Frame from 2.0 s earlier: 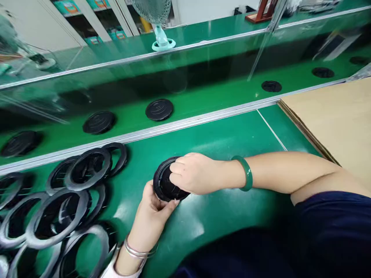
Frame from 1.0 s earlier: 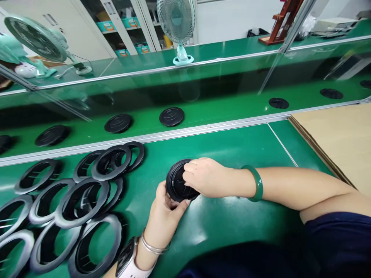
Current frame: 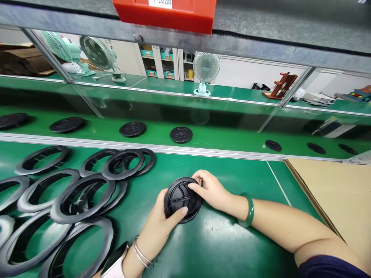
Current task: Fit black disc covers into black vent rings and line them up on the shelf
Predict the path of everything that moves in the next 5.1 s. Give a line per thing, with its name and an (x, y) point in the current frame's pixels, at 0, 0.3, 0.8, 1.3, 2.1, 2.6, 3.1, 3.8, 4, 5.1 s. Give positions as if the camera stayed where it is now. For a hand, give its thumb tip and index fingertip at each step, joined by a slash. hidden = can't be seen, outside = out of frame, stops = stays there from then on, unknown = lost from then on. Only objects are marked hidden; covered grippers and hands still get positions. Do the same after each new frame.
black vent ring with disc cover: (183, 200) (183, 198) (185, 201) (187, 202) (218, 138) stops
black vent ring: (123, 164) (123, 164) (123, 164) (123, 164) (123, 164) (127, 165) (190, 234) (183, 190) (190, 190) (186, 193)
black disc cover: (273, 145) (273, 145) (273, 145) (273, 145) (273, 145) (257, 147) (254, 146) (227, 148) (204, 167) (190, 192)
left hand: (186, 205)/(176, 190) (182, 201)/(175, 191) (183, 202)/(180, 198) (184, 202)/(181, 197) (178, 199)/(174, 189) (138, 187)/(137, 169) (182, 203)/(189, 214) (182, 209)/(181, 183) (183, 200)/(184, 189) (189, 212)/(185, 202)
right hand: (189, 185)/(192, 183) (189, 185)/(194, 188) (188, 189)/(198, 190) (184, 207)/(187, 189) (251, 140)/(251, 134) (257, 146)/(258, 146) (254, 145)/(254, 145) (228, 144)/(230, 144) (204, 163)/(205, 163) (189, 199)/(192, 198)

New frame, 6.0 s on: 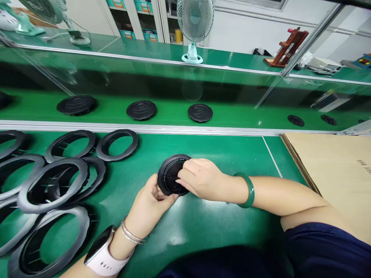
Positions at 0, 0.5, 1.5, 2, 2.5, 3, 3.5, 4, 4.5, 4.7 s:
black vent ring: (176, 175) (176, 175) (176, 176) (181, 177) (173, 172) (171, 179) (173, 181) (172, 182) (228, 110) (225, 112)
black disc cover: (176, 176) (176, 176) (177, 176) (181, 177) (173, 173) (170, 180) (173, 182) (172, 182) (228, 109) (225, 111)
left hand: (180, 193)/(170, 177) (180, 193)/(170, 174) (183, 193)/(171, 175) (185, 194)/(172, 181) (179, 188)/(166, 171) (171, 182)/(165, 169) (172, 182)/(167, 175) (171, 180)/(166, 174) (170, 178)/(163, 166) (174, 181)/(170, 171)
right hand: (177, 181)/(184, 180) (181, 179)/(183, 182) (182, 179)/(182, 180) (186, 182)/(185, 182) (172, 175)/(179, 163) (177, 165)/(184, 165) (175, 168)/(188, 166) (173, 184)/(175, 166) (216, 122)/(217, 111) (199, 138)/(199, 123)

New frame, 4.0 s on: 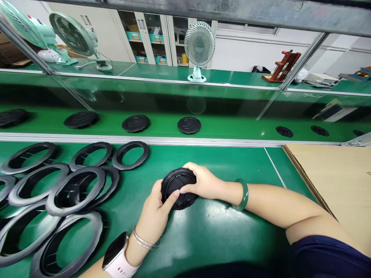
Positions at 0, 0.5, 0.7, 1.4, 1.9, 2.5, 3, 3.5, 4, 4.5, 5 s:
black vent ring: (180, 188) (229, 125) (226, 126) stops
black disc cover: (180, 189) (229, 124) (226, 125) stops
black vent ring: (130, 155) (130, 155) (130, 155) (141, 164) (160, 179) (193, 203) (182, 185) (177, 179) stops
black disc cover: (284, 131) (284, 131) (284, 131) (284, 131) (277, 130) (272, 129) (255, 130) (211, 137) (179, 178) stops
left hand: (177, 189)/(172, 183) (177, 186)/(170, 176) (180, 190)/(176, 180) (159, 182)/(151, 164) unknown
right hand: (180, 192)/(181, 175) (219, 134)/(220, 124) (204, 149)/(204, 135) (197, 162)/(191, 149) (270, 127)/(268, 122) (265, 130)/(269, 129) (253, 131)/(254, 130) (211, 135)/(211, 134) (181, 183)/(180, 180) (181, 184)/(181, 183) (180, 183)/(184, 184)

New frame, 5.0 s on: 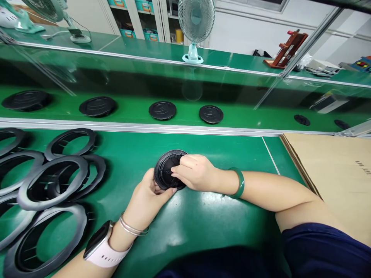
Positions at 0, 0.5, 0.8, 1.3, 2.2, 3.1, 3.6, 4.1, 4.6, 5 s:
left hand: (178, 187)/(166, 173) (178, 188)/(165, 173) (179, 187)/(167, 172) (177, 184)/(163, 170) (169, 177)/(164, 173) (168, 176)/(164, 172) (162, 172)/(161, 173) (163, 175)/(161, 176) (165, 173)/(162, 173) (168, 175)/(161, 174)
right hand: (174, 174)/(177, 174) (180, 172)/(178, 175) (180, 173)/(177, 174) (172, 170)/(176, 161) (175, 159)/(183, 161) (168, 179)/(174, 160) (169, 175)/(171, 156) (172, 176)/(164, 168) (170, 177)/(164, 169) (174, 160)/(177, 159)

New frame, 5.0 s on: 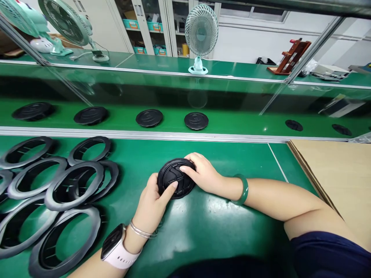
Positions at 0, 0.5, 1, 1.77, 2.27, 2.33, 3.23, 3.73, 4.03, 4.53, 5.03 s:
black vent ring: (75, 185) (75, 185) (75, 185) (75, 185) (75, 185) (75, 185) (151, 185) (188, 185) (184, 183) (176, 173) (175, 173)
black disc cover: (294, 125) (294, 125) (294, 125) (294, 125) (294, 125) (294, 125) (294, 125) (278, 122) (264, 124) (220, 116) (175, 173)
right hand: (180, 167)/(183, 165) (181, 167)/(188, 166) (174, 184)/(181, 168) (195, 154)/(194, 138) (195, 160)/(189, 144) (195, 161)/(189, 145) (219, 123)/(215, 121) (271, 120)/(275, 122) (265, 125)/(265, 125) (222, 117)/(221, 117) (179, 175)/(178, 173)

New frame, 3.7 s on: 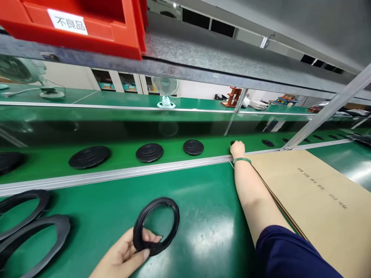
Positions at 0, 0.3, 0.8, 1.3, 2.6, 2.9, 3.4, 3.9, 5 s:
black vent ring: (157, 226) (152, 226) (143, 215) stops
black disc cover: (234, 144) (225, 146) (181, 148) (138, 215) (141, 216) (142, 216) (142, 216) (140, 217) (139, 218)
left hand: (151, 245)/(147, 239) (150, 251)/(143, 248) (147, 236)/(134, 227) (148, 234)/(136, 215) (150, 237)/(135, 220) (149, 237)/(134, 222) (148, 238)/(133, 225) (147, 239)/(134, 221) (149, 240)/(135, 219)
right hand: (230, 142)/(233, 143) (227, 147)/(227, 147) (186, 147)/(186, 147) (144, 217)/(145, 214) (150, 216)/(152, 218) (151, 216)/(154, 219) (151, 219)/(154, 223) (147, 221)/(154, 224) (147, 220)/(154, 223)

